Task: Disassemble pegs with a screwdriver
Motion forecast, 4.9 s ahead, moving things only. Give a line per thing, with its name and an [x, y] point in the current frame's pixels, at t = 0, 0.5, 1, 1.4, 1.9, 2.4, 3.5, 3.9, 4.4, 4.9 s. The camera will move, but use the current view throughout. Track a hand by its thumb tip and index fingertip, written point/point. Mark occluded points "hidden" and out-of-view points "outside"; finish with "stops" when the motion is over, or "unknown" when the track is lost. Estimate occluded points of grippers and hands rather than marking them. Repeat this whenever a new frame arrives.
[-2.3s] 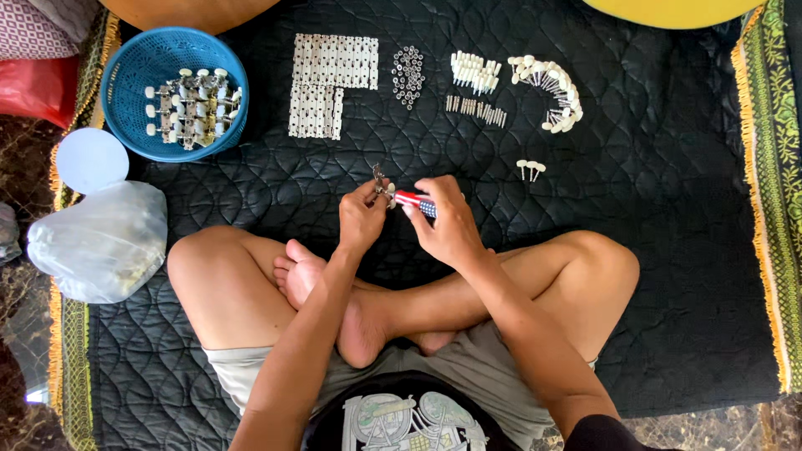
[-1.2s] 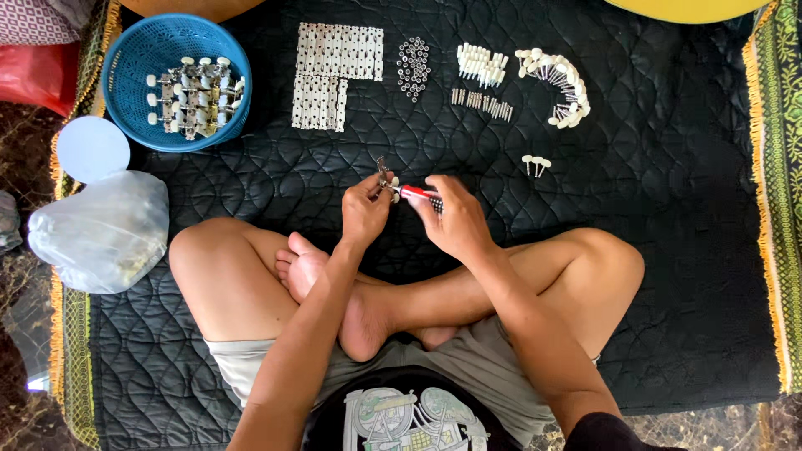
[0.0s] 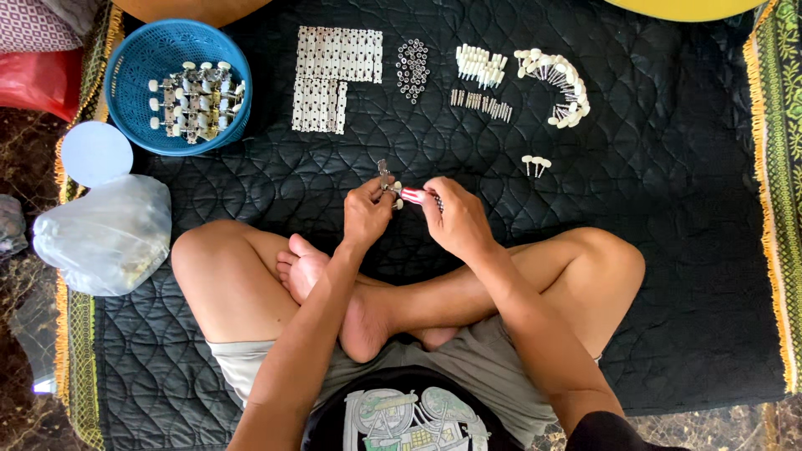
flag-pattern screwdriver: [417, 197] [417, 196] [418, 195] [416, 194] [420, 190] [440, 189] [437, 212] [436, 220] stops
metal tuner mounting plate: [386, 182] [387, 183] [388, 182] [387, 181] [388, 179] [377, 181] [398, 199] [386, 183] [384, 177] [390, 181]
small metal gear: hidden hidden hidden hidden hidden hidden [403, 201] [419, 125] [407, 106] hidden
left hand: [390, 192]/[393, 177] [390, 193]/[394, 178] [391, 194]/[396, 181] [389, 194]/[395, 179] [386, 181]/[395, 174] [374, 174]/[387, 173] [396, 192]/[403, 190] [382, 177]/[393, 173] [378, 170]/[394, 166] [385, 173]/[399, 174]
right hand: [417, 198]/[424, 188] [415, 202]/[419, 189] [415, 202]/[424, 184] [417, 203]/[419, 189] [428, 198]/[424, 190] [442, 193]/[448, 186] [399, 205]/[398, 195] [418, 129]/[415, 126] [409, 104]/[413, 105] [396, 179]/[390, 176]

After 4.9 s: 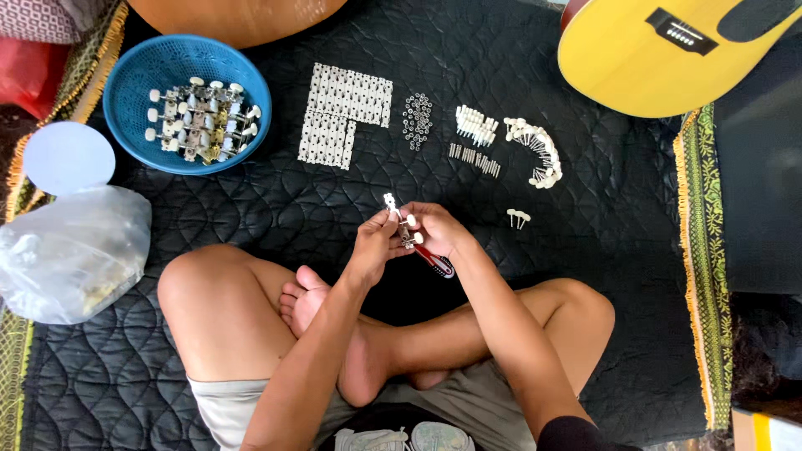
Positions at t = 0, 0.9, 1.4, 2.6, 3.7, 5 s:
white-knob tuning peg: [410, 220] [408, 217] [420, 224] [544, 176] hidden hidden
metal string post: [403, 217] [464, 148] hidden hidden hidden hidden
left hand: [394, 211]/[407, 213] [393, 209]/[406, 210] [417, 233]/[417, 215] [419, 232]/[420, 226] [412, 239]/[405, 210] [404, 234]/[404, 208]
right hand: [402, 218]/[397, 213] [463, 146]/[462, 143] [420, 224]/[417, 215] [543, 179]/[543, 175] [430, 270]/[434, 252] [435, 249]/[430, 256]

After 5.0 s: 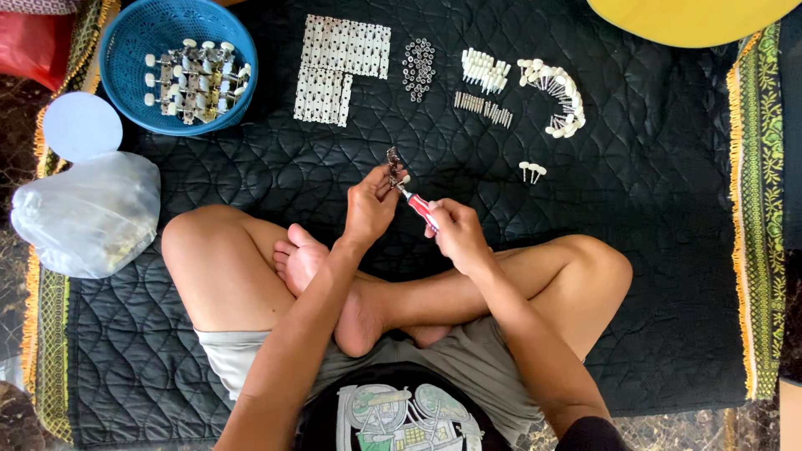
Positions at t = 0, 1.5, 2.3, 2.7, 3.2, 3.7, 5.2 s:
right hand: [428, 203]/[425, 212] [427, 210]/[431, 198] [426, 205]/[435, 191] [426, 207]/[437, 192] [425, 211]/[436, 195] [437, 195]/[443, 201] [429, 204]/[438, 188]

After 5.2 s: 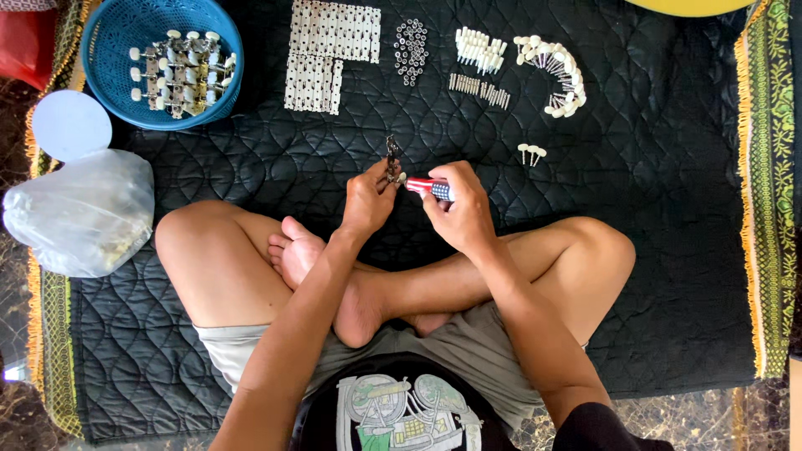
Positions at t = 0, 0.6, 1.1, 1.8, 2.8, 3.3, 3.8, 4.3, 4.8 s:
metal tuner mounting plate: [392, 162] [395, 164] [391, 163] [390, 162] [394, 164] [396, 167] [402, 177] [397, 170] [397, 169]
left hand: [396, 182]/[395, 155] [399, 187]/[399, 161] [394, 184]/[394, 157] [396, 186]/[394, 159] [394, 185]/[396, 160] [396, 187]/[398, 162] stops

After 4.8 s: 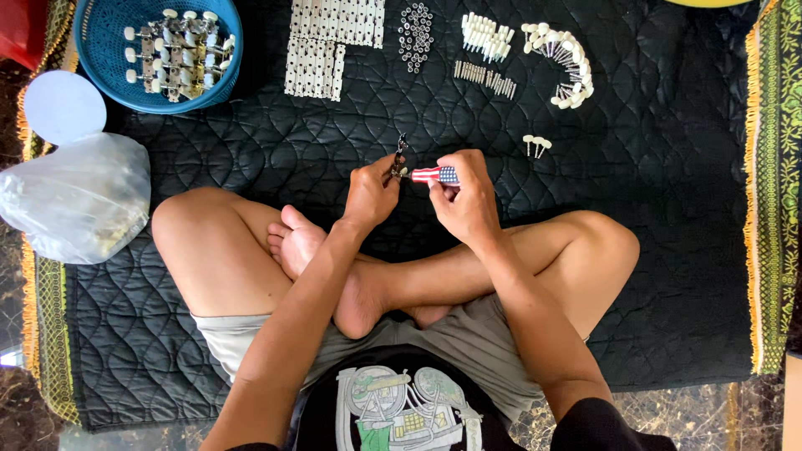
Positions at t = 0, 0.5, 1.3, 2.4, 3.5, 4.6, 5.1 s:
metal tuner mounting plate: [400, 158] [396, 155] [394, 152] [396, 153] [388, 145] [386, 162] [370, 162]
small metal gear: hidden hidden hidden hidden hidden [396, 183] [380, 180]
left hand: [397, 178]/[402, 155] [399, 179]/[400, 155] [398, 175]/[397, 150] [399, 174]/[398, 147] [398, 161]/[400, 149] [396, 175]/[397, 165] [376, 173]/[381, 165]
right hand: [434, 180]/[439, 161] [429, 181]/[430, 164] [427, 180]/[426, 174] [428, 180]/[435, 162] [447, 171]/[452, 162] [396, 187]/[392, 183] [383, 183]/[379, 180]

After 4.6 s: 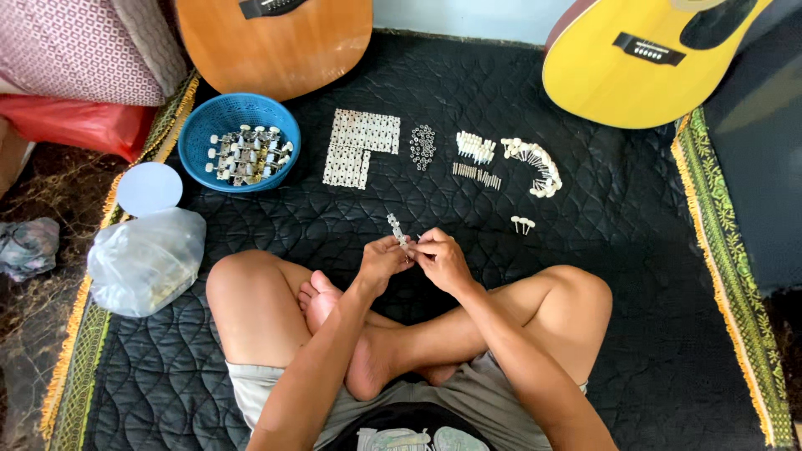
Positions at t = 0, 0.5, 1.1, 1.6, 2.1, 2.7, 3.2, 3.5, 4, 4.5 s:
metal tuner mounting plate: [400, 234] [387, 233] [383, 214] [387, 211] [394, 216] [401, 220] stops
white-knob tuning peg: hidden hidden [406, 217] [409, 217] [418, 228] [421, 232] [426, 232] [422, 226] stops
small metal gear: [410, 248] [396, 245] [408, 170] stops
metal string post: hidden hidden hidden hidden [412, 233] [479, 172] [482, 170] hidden hidden hidden
left hand: [408, 244]/[409, 237] [392, 241]/[396, 236] [389, 218]/[393, 212] [396, 214]/[399, 208] [406, 222]/[409, 217] [410, 227]/[412, 222] stops
right hand: [410, 251]/[407, 247] [399, 247]/[396, 245] [411, 173]/[410, 173] [402, 185]/[398, 190] [413, 222]/[408, 219] [484, 172]/[483, 165] [480, 162]/[485, 161] [453, 188]/[449, 189] [420, 217]/[420, 226] [417, 224]/[418, 229]

